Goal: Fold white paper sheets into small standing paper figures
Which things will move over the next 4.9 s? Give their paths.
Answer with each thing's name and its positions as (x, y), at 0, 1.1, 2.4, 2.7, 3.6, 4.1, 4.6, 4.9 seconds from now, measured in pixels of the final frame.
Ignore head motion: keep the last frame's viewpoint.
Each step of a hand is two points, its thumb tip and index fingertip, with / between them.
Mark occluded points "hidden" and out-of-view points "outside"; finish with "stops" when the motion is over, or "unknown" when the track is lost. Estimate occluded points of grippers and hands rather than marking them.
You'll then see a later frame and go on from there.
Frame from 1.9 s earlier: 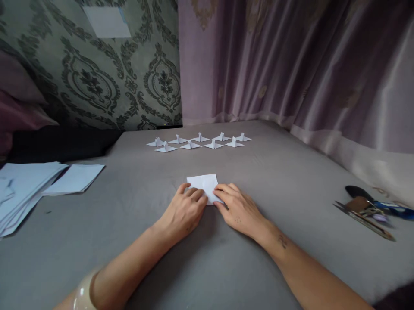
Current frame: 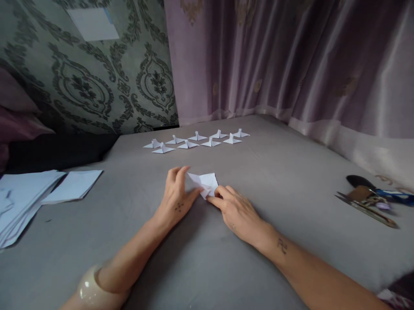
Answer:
left hand: (199, 188)/(192, 170) (206, 201)/(213, 203) (202, 205)/(208, 207) (196, 214)/(206, 209) (197, 209)/(210, 206) (199, 193)/(203, 183) (195, 194)/(206, 190) (202, 200)/(202, 205)
right hand: (222, 203)/(206, 202) (226, 199)/(218, 199) (222, 201)/(221, 207) (221, 205)/(221, 209) (234, 206)/(218, 209) (213, 196)/(218, 194) (218, 188)/(213, 190) (219, 197)/(214, 200)

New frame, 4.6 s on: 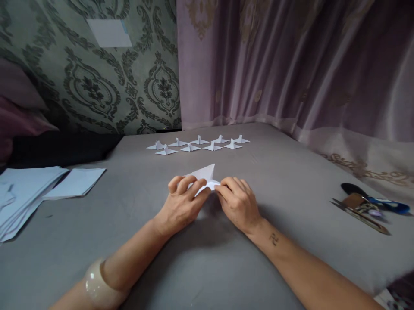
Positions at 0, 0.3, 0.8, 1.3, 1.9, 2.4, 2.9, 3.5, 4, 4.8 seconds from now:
white folded origami paper: (205, 178) (205, 187) (204, 184) (205, 184) (205, 185) (204, 183) (204, 182) (205, 182) (205, 182) (209, 183)
left hand: (198, 195)/(209, 191) (205, 201)/(204, 206) (206, 195)/(205, 194) (202, 198)/(205, 187) (206, 195)/(204, 198) (199, 199)/(204, 190) (195, 196)/(202, 196) (194, 193)/(205, 192) (202, 191)/(201, 190) (205, 201)/(214, 199)
right hand: (221, 190)/(215, 192) (220, 199)/(215, 201) (221, 197)/(219, 200) (221, 196)/(219, 197) (235, 203)/(226, 209) (225, 206)/(214, 210) (223, 204)/(212, 204) (222, 201)/(211, 198) (221, 204)/(209, 200) (229, 192)/(224, 192)

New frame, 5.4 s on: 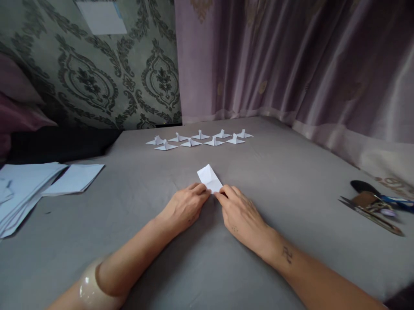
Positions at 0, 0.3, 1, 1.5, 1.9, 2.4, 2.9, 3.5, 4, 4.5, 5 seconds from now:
white folded origami paper: (210, 179) (211, 179) (208, 180) (209, 190) (208, 187) stops
left hand: (203, 199)/(211, 197) (199, 198)/(203, 200) (198, 190)/(201, 178) (204, 202)/(204, 206) (211, 199)/(206, 204) (210, 200)/(206, 194) (194, 192)/(198, 178) (208, 199)/(211, 200) (208, 206)/(218, 202) (202, 205)/(225, 198) (202, 203)/(214, 199)
right hand: (227, 202)/(215, 202) (228, 198)/(223, 201) (221, 187)/(214, 186) (225, 196)/(214, 197) (223, 198)/(220, 201) (225, 195)/(222, 197) (229, 201)/(215, 203) (229, 207)/(217, 211) (237, 195)/(227, 198) (235, 190)/(227, 190) (229, 186)/(225, 188)

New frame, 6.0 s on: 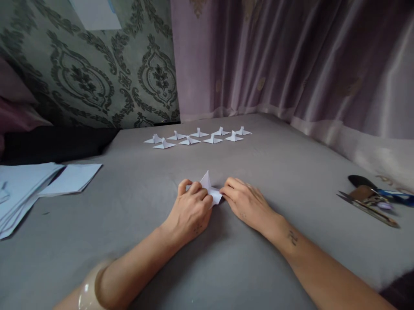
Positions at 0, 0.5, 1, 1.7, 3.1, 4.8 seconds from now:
left hand: (210, 202)/(208, 208) (208, 200)/(208, 207) (207, 197)/(205, 200) (208, 195)/(202, 205) (207, 190)/(205, 177) (210, 202)/(228, 193)
right hand: (228, 193)/(223, 198) (225, 195)/(217, 196) (223, 191)/(222, 195) (228, 196)/(221, 200) (232, 206)/(213, 203) (242, 195)/(231, 199)

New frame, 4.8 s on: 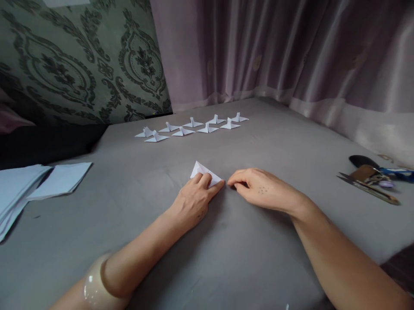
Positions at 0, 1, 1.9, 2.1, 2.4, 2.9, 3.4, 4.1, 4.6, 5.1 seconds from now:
white folded origami paper: (203, 175) (207, 165) (210, 177) (210, 174) (211, 178) (201, 169) (205, 169) (205, 169) (211, 179) (211, 182)
left hand: (207, 193)/(225, 183) (181, 167)/(178, 155) (197, 176)/(197, 164) (195, 172)/(193, 163) (201, 178)/(198, 158) (190, 167)/(189, 163) (201, 176)/(203, 170) (203, 180)/(207, 172) (201, 180)/(209, 175) (198, 178)/(206, 175)
right hand: (239, 183)/(228, 188) (219, 166)/(217, 164) (223, 167)/(226, 161) (223, 167)/(226, 162) (222, 168)/(225, 164) (229, 158)/(226, 157) (217, 173)/(216, 169) (215, 176)/(210, 172) (224, 168)/(219, 165) (220, 171)/(220, 162)

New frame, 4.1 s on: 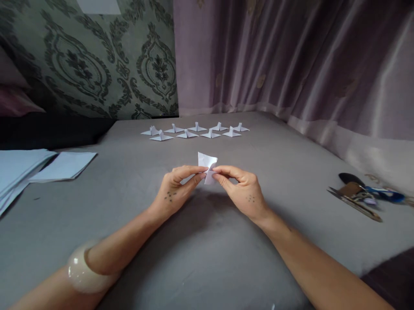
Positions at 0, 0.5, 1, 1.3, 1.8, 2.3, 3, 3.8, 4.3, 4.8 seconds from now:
white folded origami paper: (208, 168) (212, 178) (212, 181) (215, 182) (213, 180) (210, 184) (207, 188) (202, 188) (198, 188) (215, 175)
left hand: (205, 178)/(209, 171) (202, 177)/(211, 174) (200, 176)/(208, 173) (201, 178)/(209, 175) (202, 179)/(208, 174) (200, 180)/(207, 166) (205, 177)/(207, 181) (209, 176)/(207, 174) (208, 177)/(205, 178) (189, 160)/(191, 160)
right hand: (216, 176)/(212, 171) (225, 169)/(220, 166) (222, 171)/(221, 164) (223, 172)/(221, 169) (219, 177)/(218, 167) (221, 171)/(217, 167) (214, 177)/(210, 174) (208, 184)/(211, 180) (205, 188)/(198, 188) (225, 171)/(223, 177)

